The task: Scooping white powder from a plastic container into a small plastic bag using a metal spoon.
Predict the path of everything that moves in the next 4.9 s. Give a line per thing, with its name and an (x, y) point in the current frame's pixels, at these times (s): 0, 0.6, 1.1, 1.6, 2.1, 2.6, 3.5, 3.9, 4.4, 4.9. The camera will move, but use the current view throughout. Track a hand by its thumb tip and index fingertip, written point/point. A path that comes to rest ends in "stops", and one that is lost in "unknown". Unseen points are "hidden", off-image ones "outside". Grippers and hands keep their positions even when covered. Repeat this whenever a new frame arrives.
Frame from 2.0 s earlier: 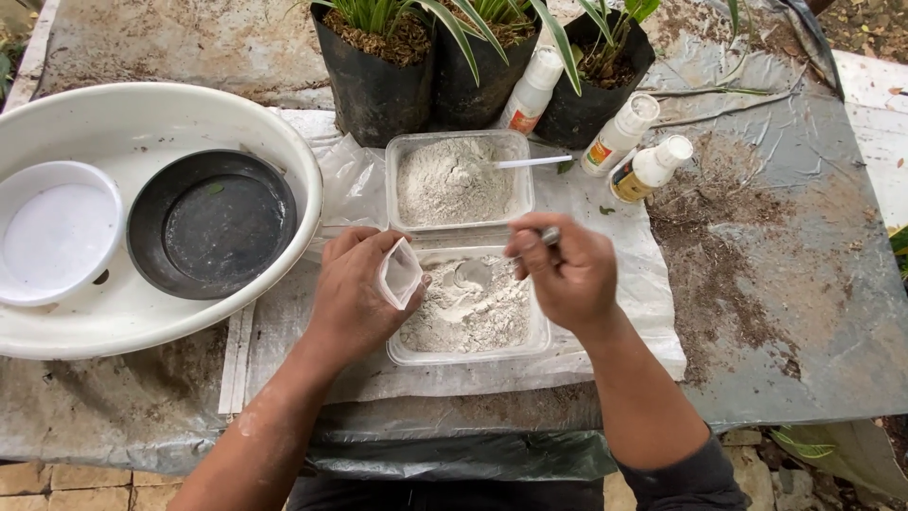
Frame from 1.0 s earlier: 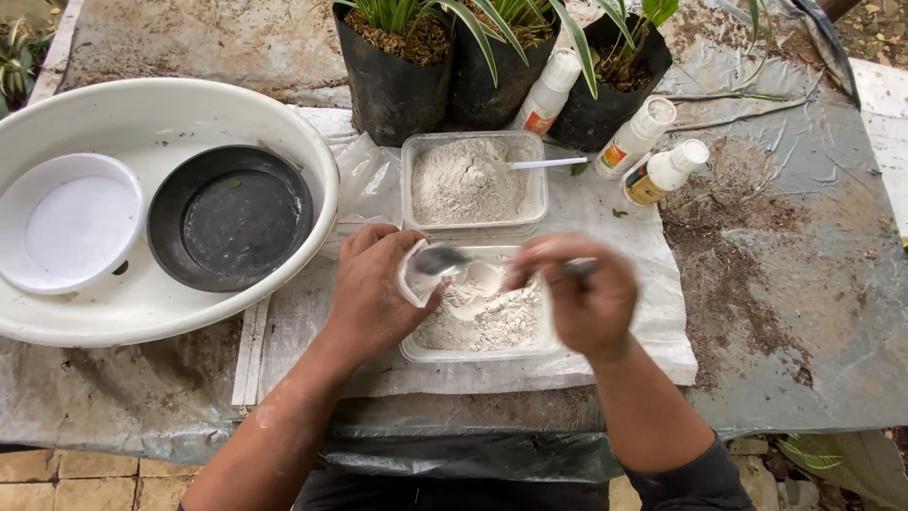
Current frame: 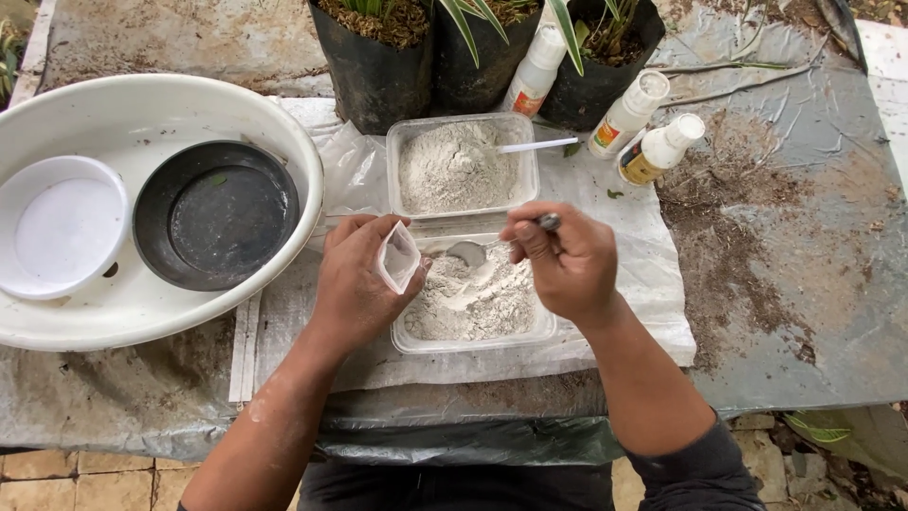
metal spoon: (499, 241) (509, 240) (534, 219) (532, 233) (528, 236) (544, 224) (518, 235) (512, 235) (509, 241) (533, 229)
small clear plastic bag: (399, 258) (407, 265) (367, 261) (387, 263) (400, 262) (409, 269) (396, 265) (402, 262) (406, 266) (412, 270)
left hand: (421, 267)/(407, 226) (427, 283)/(411, 235) (405, 258)/(389, 227) (414, 261)/(395, 226) (417, 271)/(404, 223) (426, 282)/(416, 231) (421, 260)/(396, 226) (419, 273)/(403, 225) (423, 280)/(412, 230) (430, 284)/(421, 232)
right hand: (520, 220)/(512, 220) (559, 215)/(550, 205) (605, 215)/(585, 209) (558, 216)/(544, 215) (546, 216)/(533, 216) (602, 186)/(583, 182) (548, 214)/(536, 213) (536, 217)/(525, 217) (528, 218)/(516, 218) (585, 194)/(570, 190)

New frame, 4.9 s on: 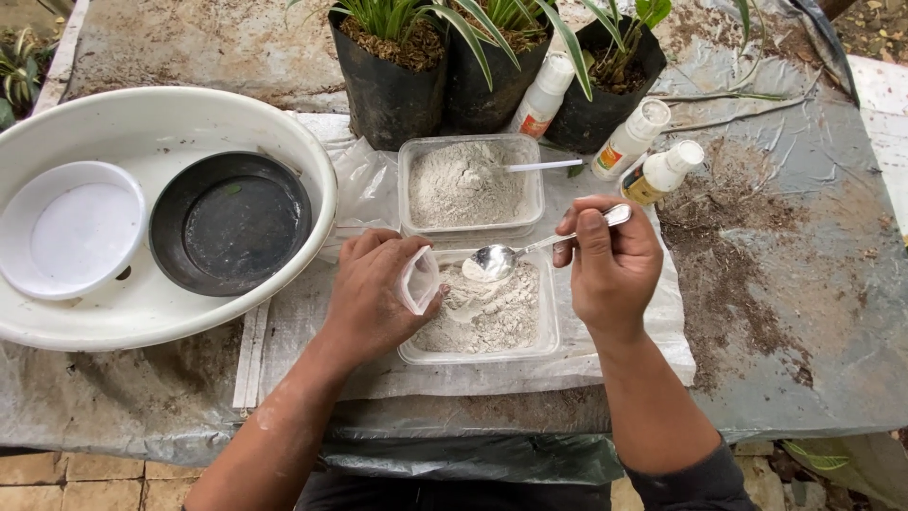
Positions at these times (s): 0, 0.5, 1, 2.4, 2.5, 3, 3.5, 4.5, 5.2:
metal spoon: (539, 244) (472, 274) (536, 251) (521, 253) (525, 252) (537, 243) (474, 271) (496, 281) (480, 276)
small clear plastic bag: (420, 281) (421, 280) (405, 273) (415, 278) (416, 279) (418, 280) (419, 278) (385, 256) (387, 255)
left hand: (437, 295)/(430, 244) (440, 298)/(432, 246) (422, 281)/(409, 238) (430, 296)/(422, 244) (431, 296)/(423, 244) (437, 295)/(428, 245) (433, 296)/(425, 246) (413, 256)/(394, 228) (414, 257)/(395, 226)
right hand: (590, 213)/(575, 208) (495, 282)/(493, 279) (560, 235)/(550, 233) (540, 231)/(529, 228) (545, 229)/(533, 227) (598, 207)/(582, 204) (500, 279)/(492, 276) (514, 273)/(506, 273) (500, 278)/(491, 278)

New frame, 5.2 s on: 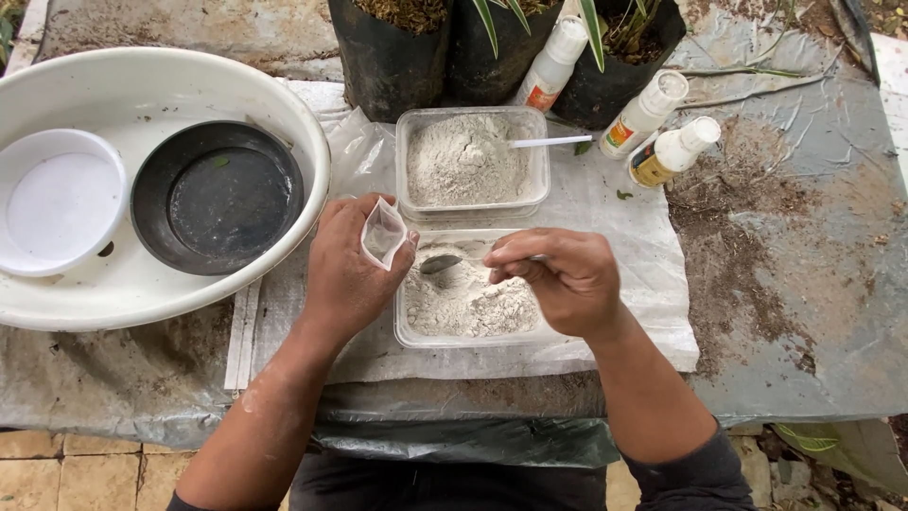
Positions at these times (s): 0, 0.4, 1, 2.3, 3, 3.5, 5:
metal spoon: (482, 258) (494, 243) (543, 232) (541, 234) (556, 221) (509, 244) (514, 240)
small clear plastic bag: (383, 234) (400, 243) (394, 245) (406, 259) (413, 261) (416, 263) (407, 250)
left hand: (412, 237)/(392, 203) (424, 252)/(406, 207) (417, 256)/(399, 216) (423, 258)/(412, 221) (427, 271)/(419, 225) (437, 276)/(427, 229) (425, 260)/(414, 215)
right hand: (503, 260)/(494, 261) (533, 244)/(518, 247) (563, 223)/(558, 233) (558, 221)/(554, 221) (622, 181)/(601, 186) (559, 232)/(554, 226) (533, 223)/(528, 220)

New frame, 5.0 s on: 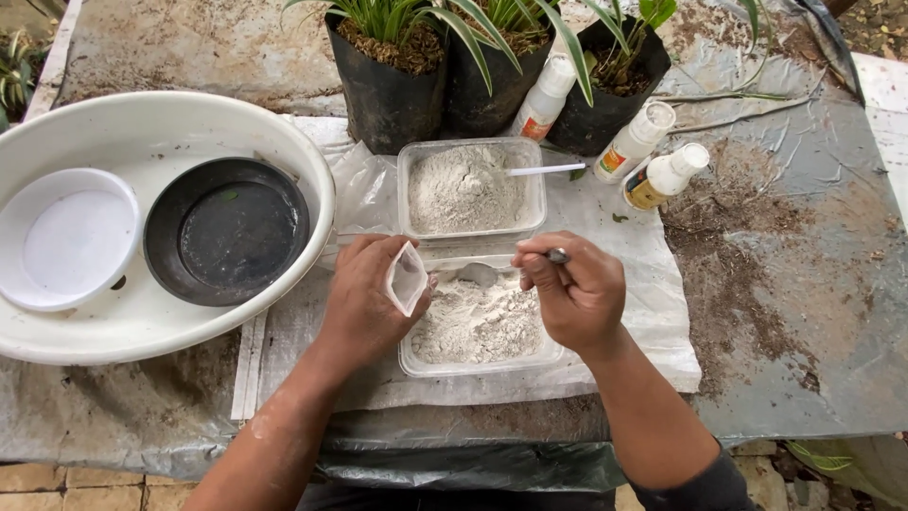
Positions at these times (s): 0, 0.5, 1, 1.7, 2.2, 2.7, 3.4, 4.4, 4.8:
metal spoon: (511, 268) (524, 261) (488, 281) (519, 264) (510, 267) (529, 253) (463, 290) (503, 264) (508, 264)
left hand: (425, 288)/(414, 245) (428, 297)/(420, 250) (436, 306)/(428, 255) (436, 299)/(424, 252) (429, 295)/(417, 251) (429, 296)/(419, 248) (436, 304)/(429, 252) (427, 284)/(416, 244) (427, 284)/(416, 245)
right hand: (529, 252)/(523, 248) (550, 239)/(540, 236) (518, 280)/(519, 274) (530, 253)/(525, 251) (526, 249)/(519, 248) (569, 229)/(558, 225) (488, 301)/(484, 304) (525, 251)/(518, 251) (529, 250)/(523, 250)

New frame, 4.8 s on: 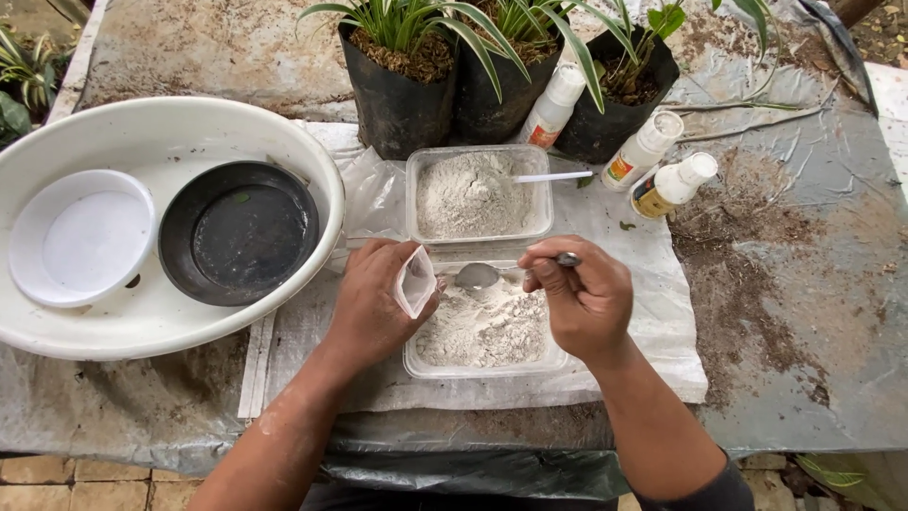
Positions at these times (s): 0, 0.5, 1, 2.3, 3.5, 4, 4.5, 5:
metal spoon: (515, 270) (508, 276) (527, 263) (517, 269) (473, 291) (528, 262) (480, 285) (468, 291)
small clear plastic bag: (416, 282) (416, 281) (417, 282) (416, 283) (423, 288) (396, 273) (391, 263) (394, 263)
left hand: (435, 287)/(424, 249) (435, 292)/(424, 251) (433, 292)/(424, 250) (433, 293)/(423, 254) (446, 304)/(434, 258) (427, 285)/(410, 249) (419, 266)/(397, 236) (421, 265)/(398, 235)
right hand: (536, 256)/(530, 256) (527, 260)/(520, 260) (559, 243)/(551, 239) (534, 258)/(526, 255) (500, 311)/(496, 315) (581, 261)/(566, 259) (505, 296)/(496, 296) (493, 303)/(487, 304)

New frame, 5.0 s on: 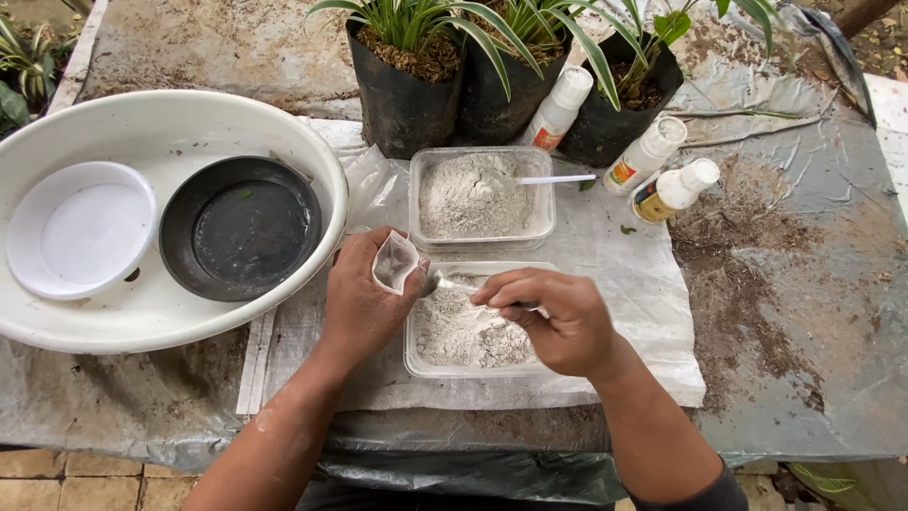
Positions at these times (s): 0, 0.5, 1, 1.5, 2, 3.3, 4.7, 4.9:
metal spoon: (471, 292) (475, 295) (466, 297) (476, 293) (470, 299) (477, 292) (548, 297) (554, 295)
small clear plastic bag: (396, 263) (393, 262) (408, 267) (413, 274) (400, 267) stops
left hand: (423, 265)/(400, 235) (422, 264)/(401, 235) (431, 275)/(410, 238) (435, 277)/(424, 242) (421, 266)/(409, 237) stops
right hand: (495, 304)/(489, 306) (498, 307)/(492, 310) (487, 308)/(480, 314) (496, 302)/(492, 306) (493, 308)/(486, 313) (501, 294)/(492, 300) (553, 310)/(543, 312) (553, 314)/(542, 316)

